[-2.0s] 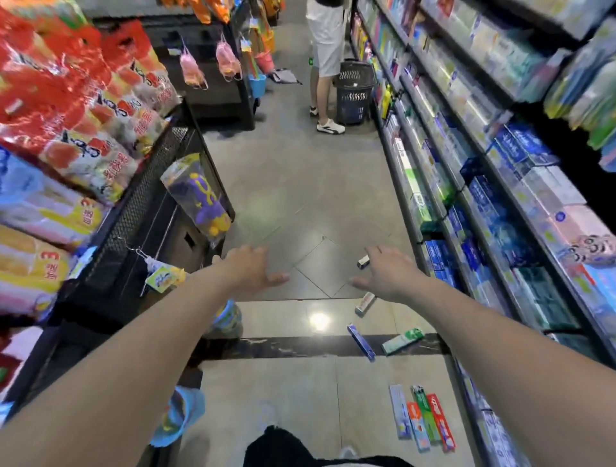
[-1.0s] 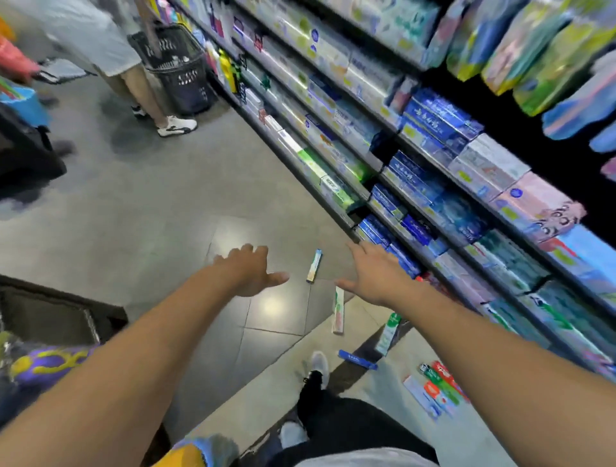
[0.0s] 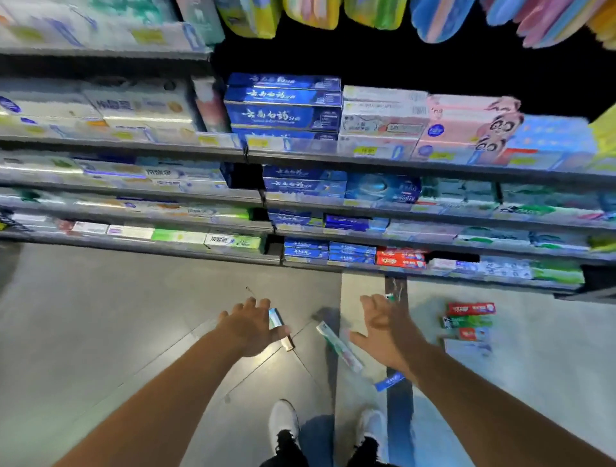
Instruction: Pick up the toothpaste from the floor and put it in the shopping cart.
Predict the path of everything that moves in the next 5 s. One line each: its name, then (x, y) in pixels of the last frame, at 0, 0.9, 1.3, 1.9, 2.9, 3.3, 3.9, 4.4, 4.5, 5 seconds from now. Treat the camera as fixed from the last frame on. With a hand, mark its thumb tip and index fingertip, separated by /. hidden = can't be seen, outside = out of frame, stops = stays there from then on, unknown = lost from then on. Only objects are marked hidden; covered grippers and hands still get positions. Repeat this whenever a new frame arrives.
green and blue Darlie toothpaste box: (280, 329) (280, 329) (282, 332) (280, 329) (286, 311) (367, 295) outside outside outside outside
green and pink Darlie toothpaste box: (340, 347) (340, 347) (340, 338) (349, 334) (384, 325) (532, 368) outside hidden hidden hidden
left hand: (290, 326)/(265, 304) (296, 333)/(288, 319) (290, 323)/(273, 313) (288, 330)/(275, 324) (291, 323)/(294, 295) (389, 338)/(393, 273) outside unknown
right hand: (345, 327)/(362, 302) (328, 352)/(339, 338) (331, 341)/(337, 335) (341, 339)/(343, 333) (377, 337)/(379, 325) (548, 402)/(547, 387) unknown

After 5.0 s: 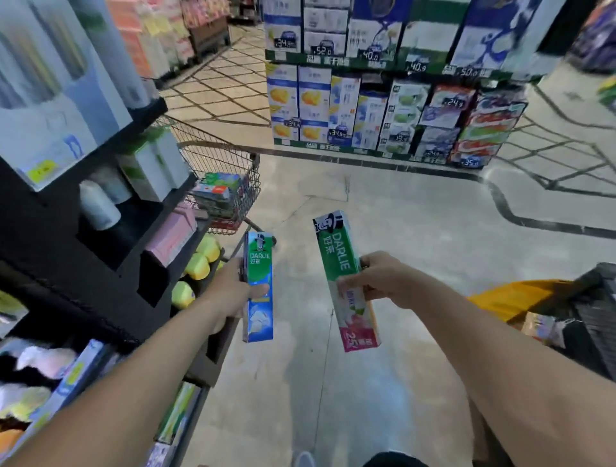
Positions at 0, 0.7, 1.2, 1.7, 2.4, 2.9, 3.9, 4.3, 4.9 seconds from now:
green and blue Darlie toothpaste box: (258, 286) (286, 171) (244, 148) (215, 146) (211, 174) (213, 179) stops
green and pink Darlie toothpaste box: (346, 281) (342, 154) (281, 126) (240, 122) (227, 160) (229, 172) (229, 164) stops
left hand: (269, 287)/(260, 267) (293, 169)/(283, 160) (249, 145)/(241, 142) (218, 143)/(207, 140) (212, 166)/(196, 179) (214, 175)/(204, 180) (200, 160)/(198, 172) (196, 121)/(181, 139) (228, 139)/(213, 159)
right hand: (338, 285)/(343, 279) (336, 156)/(339, 158) (276, 128)/(280, 130) (234, 127)/(240, 126) (225, 162)/(227, 159) (231, 168)/(232, 172) (216, 148)/(214, 148) (212, 117)/(209, 117) (243, 120)/(231, 115)

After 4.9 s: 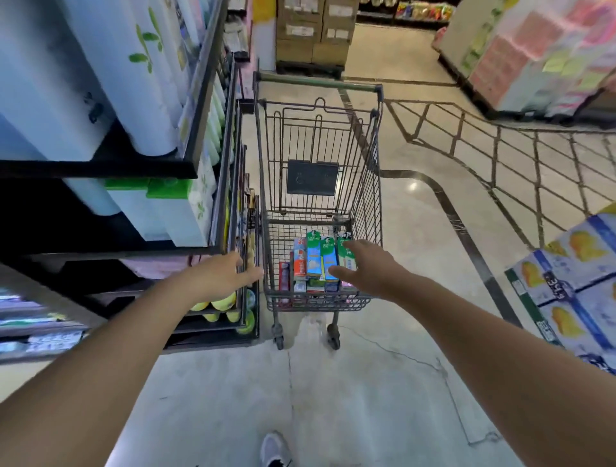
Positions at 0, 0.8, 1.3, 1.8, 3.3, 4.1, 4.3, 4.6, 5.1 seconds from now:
white toothpaste box with red end: (22, 434) (22, 434) (22, 434) (22, 434) (22, 434) (22, 434) (22, 434) (22, 434) outside
left hand: (263, 269)/(240, 262) (243, 399)/(205, 391) outside unknown
right hand: (330, 268)/(345, 240) (322, 354)/(325, 306) outside/(65, 450) outside outside outside outside (17, 458)/(15, 434) outside

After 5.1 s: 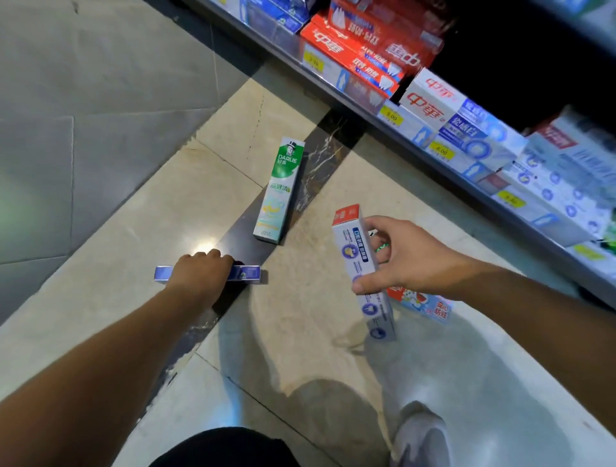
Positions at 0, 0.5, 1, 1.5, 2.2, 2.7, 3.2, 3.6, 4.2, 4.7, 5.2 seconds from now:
dark blue toothpaste box: (208, 273) (211, 184) hidden hidden hidden hidden hidden hidden hidden hidden hidden
white toothpaste box with red end: (364, 272) (470, 205) hidden hidden hidden hidden hidden hidden hidden hidden hidden
left hand: (220, 274)/(226, 261) (230, 168)/(234, 153) unknown
right hand: (353, 292)/(348, 237) (515, 249)/(493, 129) unknown

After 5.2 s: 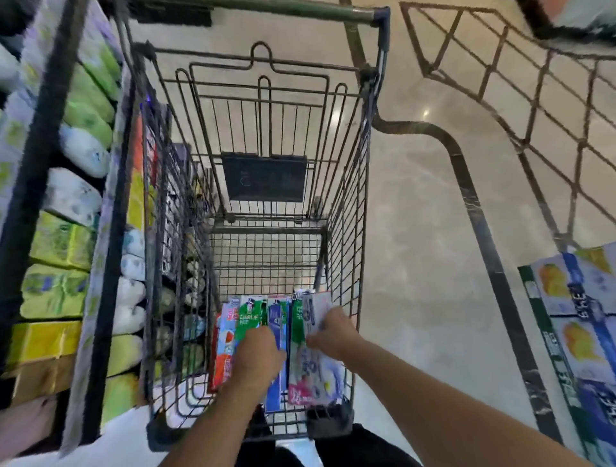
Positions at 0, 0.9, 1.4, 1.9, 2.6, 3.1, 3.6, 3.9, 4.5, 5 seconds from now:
white toothpaste box with red end: (321, 349) (293, 355) (294, 367) (294, 367) (294, 367) hidden hidden hidden hidden hidden
left hand: (283, 353)/(271, 355) (246, 350)/(238, 359) (252, 368)/(230, 281) outside unknown
right hand: (313, 342)/(324, 330) (282, 349)/(302, 333) (357, 394)/(390, 309) outside unknown

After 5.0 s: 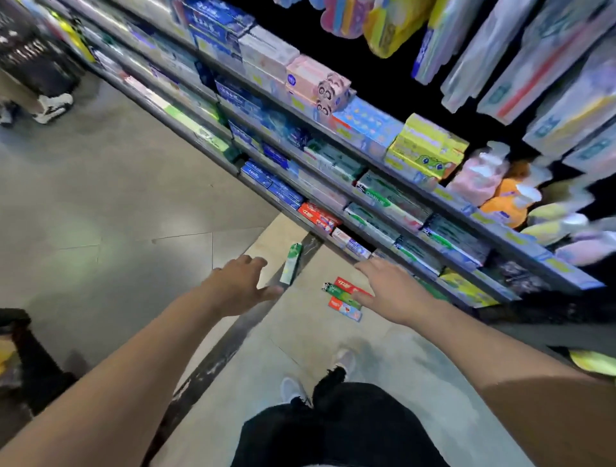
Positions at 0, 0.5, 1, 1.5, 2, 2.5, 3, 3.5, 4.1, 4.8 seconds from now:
pale green Darlie toothpaste box: (291, 264) (291, 264) (291, 264) (291, 264) (291, 264) (292, 263) (290, 248) (267, 212) (421, 241) outside
orange and light blue toothpaste box: (345, 309) (345, 309) (345, 309) (345, 309) (336, 294) (345, 287) (335, 273) (349, 240) (532, 365) outside
left hand: (283, 288)/(263, 264) (309, 267)/(302, 253) (299, 284)/(296, 272) (299, 281)/(297, 270) (298, 270)/(288, 259) (297, 270)/(289, 263) (292, 259)/(289, 251) (266, 225)/(267, 204) (421, 279)/(427, 234) outside
right hand: (350, 293)/(354, 264) (351, 287)/(354, 274) (335, 312)/(339, 304) (343, 317)/(344, 306) (329, 297)/(336, 288) (338, 288)/(344, 284) (329, 273)/(335, 271) (335, 234)/(350, 233) (530, 360)/(551, 377) outside

